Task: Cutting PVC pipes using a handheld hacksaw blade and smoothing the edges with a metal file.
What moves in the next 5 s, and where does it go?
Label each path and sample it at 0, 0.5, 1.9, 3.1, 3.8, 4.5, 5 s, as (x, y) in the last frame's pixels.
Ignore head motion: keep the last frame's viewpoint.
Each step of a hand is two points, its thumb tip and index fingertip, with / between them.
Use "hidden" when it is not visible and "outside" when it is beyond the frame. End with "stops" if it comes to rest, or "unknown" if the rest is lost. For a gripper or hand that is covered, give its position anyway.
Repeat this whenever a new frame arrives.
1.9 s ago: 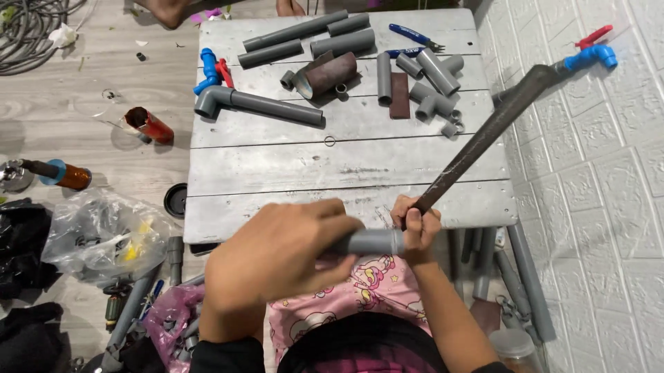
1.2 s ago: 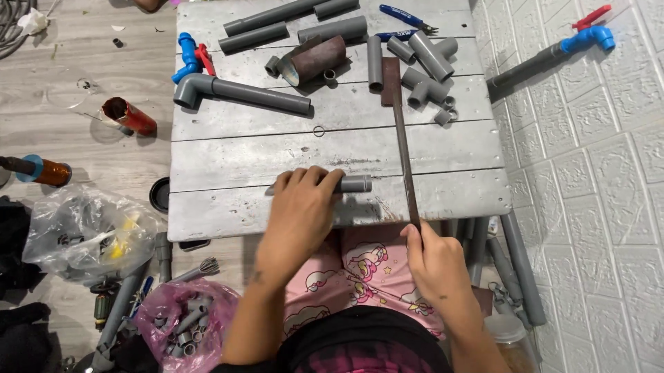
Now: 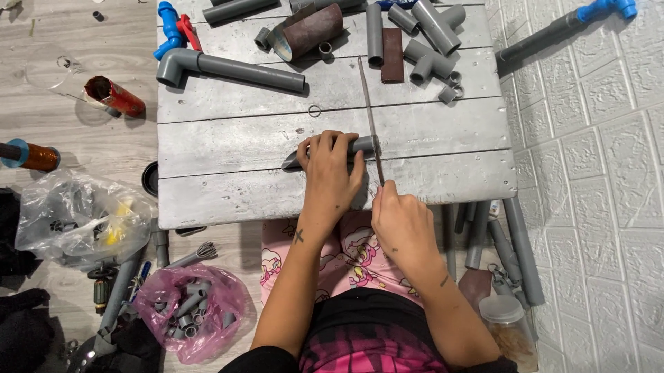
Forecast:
hacksaw blade: (372, 131) (371, 137) (372, 127) (370, 116) (373, 137) (377, 151) (370, 125)
right hand: (381, 190)/(387, 205) (380, 198)/(386, 210) (379, 189)/(384, 203) (377, 178)/(384, 192) (377, 202)/(387, 215) (384, 215)/(397, 222) (374, 188)/(385, 201)

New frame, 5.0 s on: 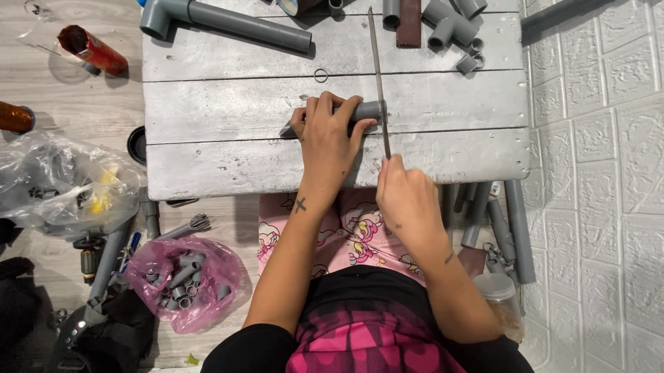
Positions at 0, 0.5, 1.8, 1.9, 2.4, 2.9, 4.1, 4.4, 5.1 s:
hacksaw blade: (381, 93) (383, 110) (383, 105) (380, 81) (388, 145) (379, 78) (379, 73) (382, 131) (388, 166)
right hand: (382, 163)/(391, 178) (383, 181)/(394, 193) (386, 179)/(394, 187) (386, 153)/(388, 162) (391, 218)/(401, 217) (387, 153)/(391, 165) (383, 151)/(389, 164) (387, 208)/(396, 204) (400, 239)/(410, 243)

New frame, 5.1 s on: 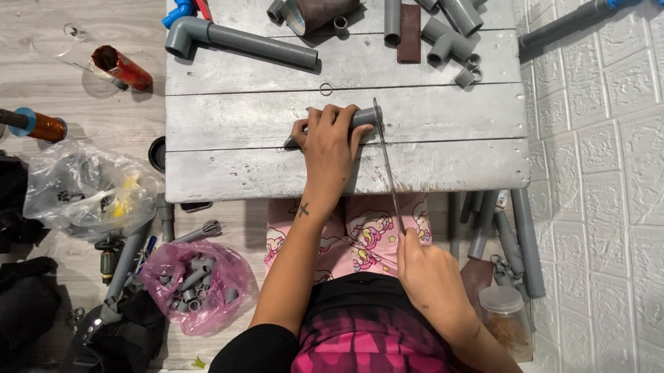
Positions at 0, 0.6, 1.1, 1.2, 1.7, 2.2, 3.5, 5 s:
hacksaw blade: (390, 174) (377, 107) (377, 94) (378, 104) (394, 127) (386, 131) (379, 106) (381, 145)
right hand: (401, 245)/(411, 249) (384, 171)/(390, 184) (385, 156)/(390, 172) (386, 165)/(390, 183) (396, 198)/(405, 202) (388, 198)/(399, 209) (383, 171)/(390, 184) (383, 208)/(392, 223)

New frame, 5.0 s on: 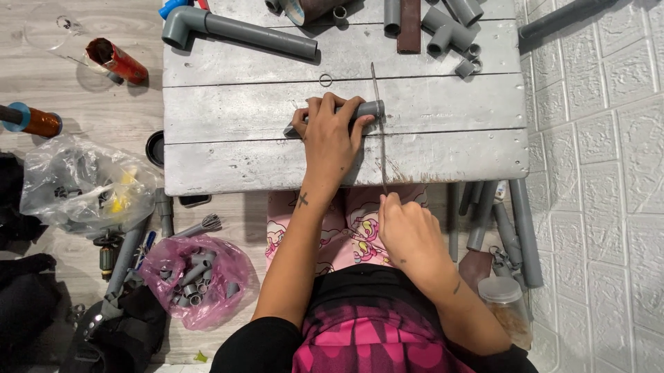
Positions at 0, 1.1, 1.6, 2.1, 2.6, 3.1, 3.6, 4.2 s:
short gray PVC pipe with angled end: (335, 117) (335, 119) (337, 120) (337, 118) (337, 117) (338, 118) outside outside
hacksaw blade: (381, 137) (390, 151) (380, 87) (386, 133) (383, 124) (385, 126) outside outside
left hand: (373, 117)/(361, 106) (373, 118)/(360, 107) (373, 119)/(360, 109) (374, 117)/(360, 107) (371, 120)/(357, 107) (373, 120)/(357, 108) outside outside
right hand: (384, 199)/(393, 215) (393, 214)/(407, 225) (383, 147)/(389, 170) (390, 194)/(401, 216) (386, 187)/(396, 206) (389, 189)/(401, 204) (357, 39)/(370, 46) outside

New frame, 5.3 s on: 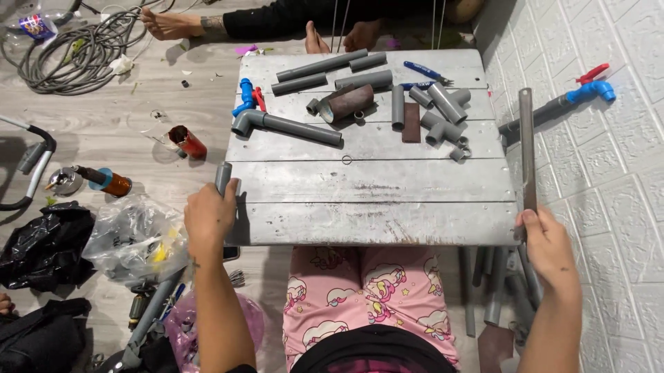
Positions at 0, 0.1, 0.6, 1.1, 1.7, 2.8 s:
short gray PVC pipe with angled end: (219, 197) (219, 202) (218, 251) (225, 192) (343, 150) (331, 149)
hacksaw blade: (528, 161) (528, 168) (538, 227) (530, 155) (388, 107) (369, 136)
small white wooden table: (363, 143) (362, 148) (373, 198) stops
left hand: (232, 179)/(220, 201) (233, 183)/(220, 204) (234, 232)/(218, 251) (246, 188)/(226, 183) (368, 152)/(365, 132) (361, 146)/(347, 131)
right hand: (529, 212)/(517, 228) (528, 220)/(515, 237) (546, 286)/(534, 303) (543, 230)/(529, 239) (412, 173)/(412, 187) (384, 189)/(387, 190)

